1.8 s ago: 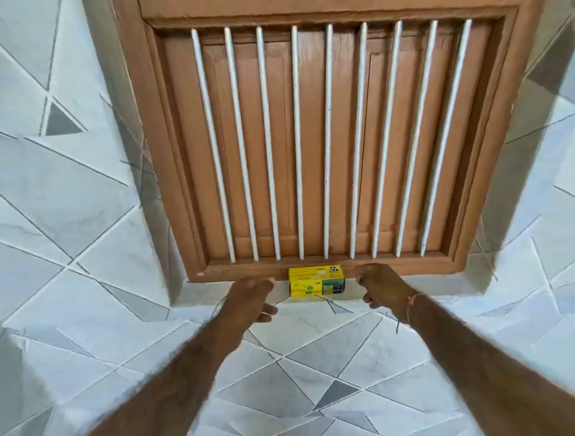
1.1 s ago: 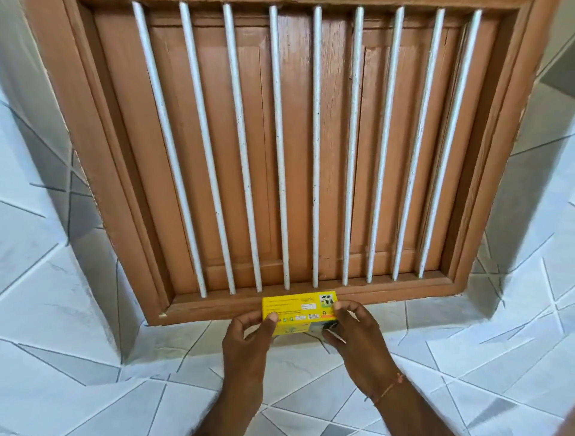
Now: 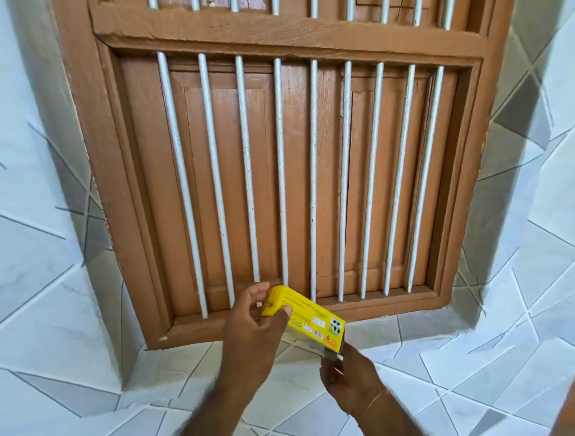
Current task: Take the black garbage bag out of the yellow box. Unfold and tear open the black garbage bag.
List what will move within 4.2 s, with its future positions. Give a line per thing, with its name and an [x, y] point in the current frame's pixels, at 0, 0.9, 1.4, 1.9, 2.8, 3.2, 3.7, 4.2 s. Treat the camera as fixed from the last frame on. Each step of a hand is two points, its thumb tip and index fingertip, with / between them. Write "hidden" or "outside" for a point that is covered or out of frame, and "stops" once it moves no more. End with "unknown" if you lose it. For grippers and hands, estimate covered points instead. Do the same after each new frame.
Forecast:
yellow cardboard box: [305, 319] [270, 319] [254, 356] stops
roll of black garbage bags: hidden [339, 332] [328, 345] [319, 369] [364, 366] [360, 363] [367, 349] [364, 353]
single black garbage bag: hidden hidden hidden hidden [290, 372] [320, 396] [271, 363] [277, 371]
left hand: [287, 308]/[276, 287] [224, 310]/[220, 312] [289, 318]/[286, 313] [304, 323]/[308, 328] [295, 321]/[289, 336] [321, 329]/[323, 319] [280, 336]/[270, 345] [279, 337]/[277, 335]
right hand: [331, 339]/[323, 342] [355, 340]/[361, 334] [342, 350]/[345, 318] [319, 342]/[296, 344] [332, 341]/[322, 330] [323, 342]/[317, 330] [349, 340]/[335, 328] [336, 332]/[329, 324]

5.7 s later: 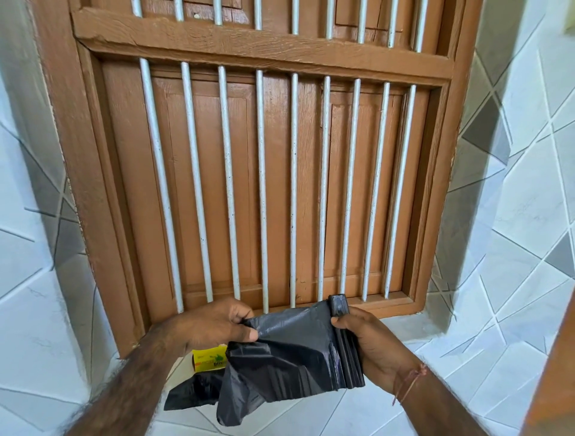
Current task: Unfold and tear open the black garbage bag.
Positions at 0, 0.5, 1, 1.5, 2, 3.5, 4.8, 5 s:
yellow cardboard box: [214, 357] [214, 357] [214, 357] [214, 357] [214, 357] [214, 357] [292, 333] [282, 332]
roll of black garbage bags: [347, 342] [341, 340] [349, 350] [352, 348] [347, 345] [325, 329] [328, 287] [314, 304]
single black garbage bag: [265, 364] [292, 387] [268, 387] [258, 389] [259, 395] [263, 400] [269, 407] [269, 405]
left hand: [260, 336]/[258, 339] [319, 332]/[325, 325] [301, 328]/[299, 331] [284, 327]/[286, 327] [293, 320]/[297, 332] [299, 307]/[300, 319] [299, 357]/[293, 300] [295, 353]/[282, 297]
right hand: [334, 324]/[323, 322] [315, 316]/[310, 318] [330, 329]/[321, 327] [324, 316]/[319, 319] [313, 318]/[317, 319] [302, 302]/[303, 304] [334, 276]/[339, 272] [314, 291]/[323, 289]

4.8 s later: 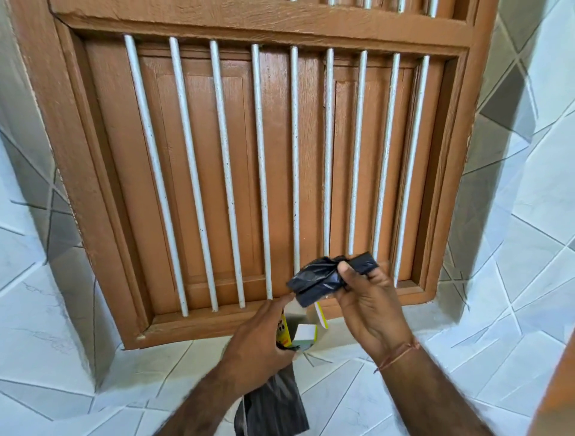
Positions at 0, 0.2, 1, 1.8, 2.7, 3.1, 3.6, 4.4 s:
yellow cardboard box: [289, 333] [279, 333] [277, 332] [275, 327] [276, 324] [277, 328] [274, 319] [284, 316]
roll of black garbage bags: [332, 279] [317, 296] [313, 309] [298, 315] [296, 308] [296, 315] hidden hidden
single black garbage bag: [272, 402] [271, 401] [277, 403] [269, 399] [265, 398] [264, 402] [262, 393] [272, 394]
left hand: [303, 351]/[296, 292] [298, 347]/[284, 289] [305, 343]/[289, 280] [294, 340]/[280, 303] [294, 340]/[279, 302] [294, 347]/[283, 305] [292, 336]/[280, 299] [304, 329]/[288, 297]
right hand: [338, 268]/[344, 263] [316, 284]/[327, 280] [310, 294]/[326, 288] [311, 302]/[304, 284] [320, 312]/[321, 288] [309, 314]/[314, 302] [291, 315]/[289, 307] [298, 318]/[292, 300]

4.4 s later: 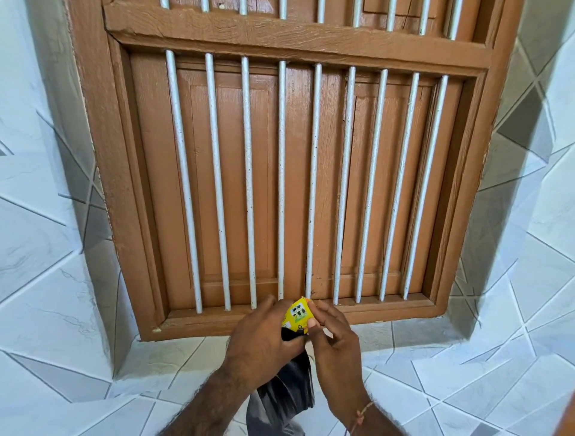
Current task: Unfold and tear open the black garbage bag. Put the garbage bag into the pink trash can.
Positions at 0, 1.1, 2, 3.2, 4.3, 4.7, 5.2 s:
yellow cardboard box: [296, 317] [295, 339] stops
single black garbage bag: [282, 391] [239, 337] outside hidden hidden hidden hidden
left hand: [316, 330]/[301, 299] [213, 243]/[226, 255] outside unknown
right hand: [310, 320]/[305, 303] [229, 431]/[230, 427] outside unknown

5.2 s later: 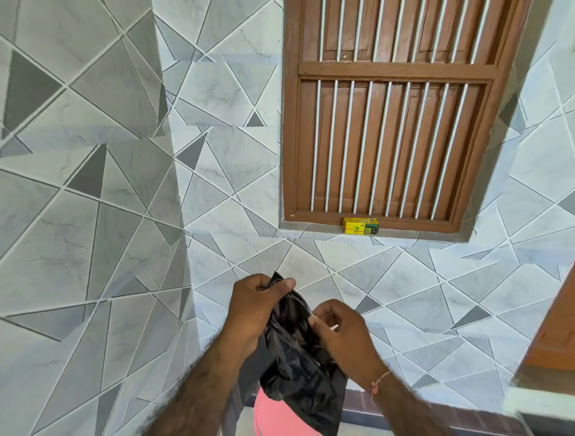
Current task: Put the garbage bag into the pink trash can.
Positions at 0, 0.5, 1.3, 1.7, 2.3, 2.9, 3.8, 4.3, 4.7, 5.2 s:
single black garbage bag: [301, 360] [324, 354] [318, 366] [319, 310] outside [324, 399] [264, 318] [247, 324] [252, 337] [277, 356]
left hand: [296, 277]/[280, 295] [252, 334]/[261, 331] [235, 352]/[238, 339] [248, 294]/[251, 282] [233, 412]/[232, 406] [236, 406]/[242, 375] [202, 325]/[206, 295] [193, 327]/[201, 302] [210, 333]/[221, 319] [258, 366]/[266, 353]
right hand: [307, 322]/[311, 315] [380, 313]/[364, 302] [397, 338]/[398, 332] [400, 283]/[402, 281] [392, 412]/[401, 416] [398, 387]/[388, 359] [322, 310]/[319, 288] [297, 318]/[293, 300] [301, 322]/[299, 316] [299, 355]/[300, 354]

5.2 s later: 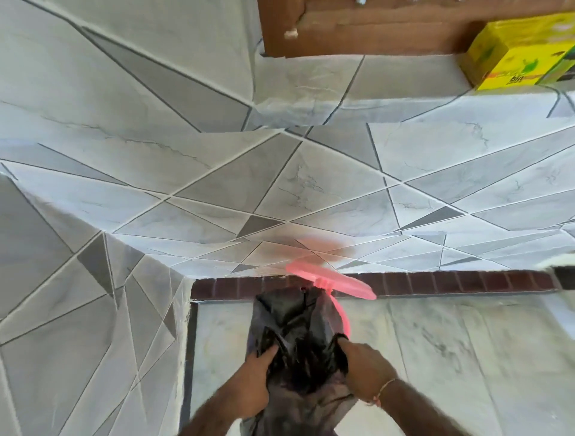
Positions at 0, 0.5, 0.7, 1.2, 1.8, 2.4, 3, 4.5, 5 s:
single black garbage bag: [299, 360] [312, 354] [305, 340] [309, 328] [308, 343] [310, 321] [310, 330] [304, 324] [308, 324]
left hand: [271, 387]/[276, 341] [284, 354]/[295, 315] [274, 334]/[279, 303] [271, 328]/[263, 296] [265, 338]/[257, 318] [282, 294]/[282, 278] [270, 304]/[278, 302] [305, 350]/[307, 348] [279, 310]/[276, 301]
right hand: [342, 365]/[337, 347] [338, 339]/[336, 326] [328, 326]/[332, 319] [357, 349]/[365, 318] [350, 352]/[367, 331] [351, 305]/[353, 296] [354, 338]/[353, 332] [309, 299]/[307, 296] [345, 317]/[351, 324]

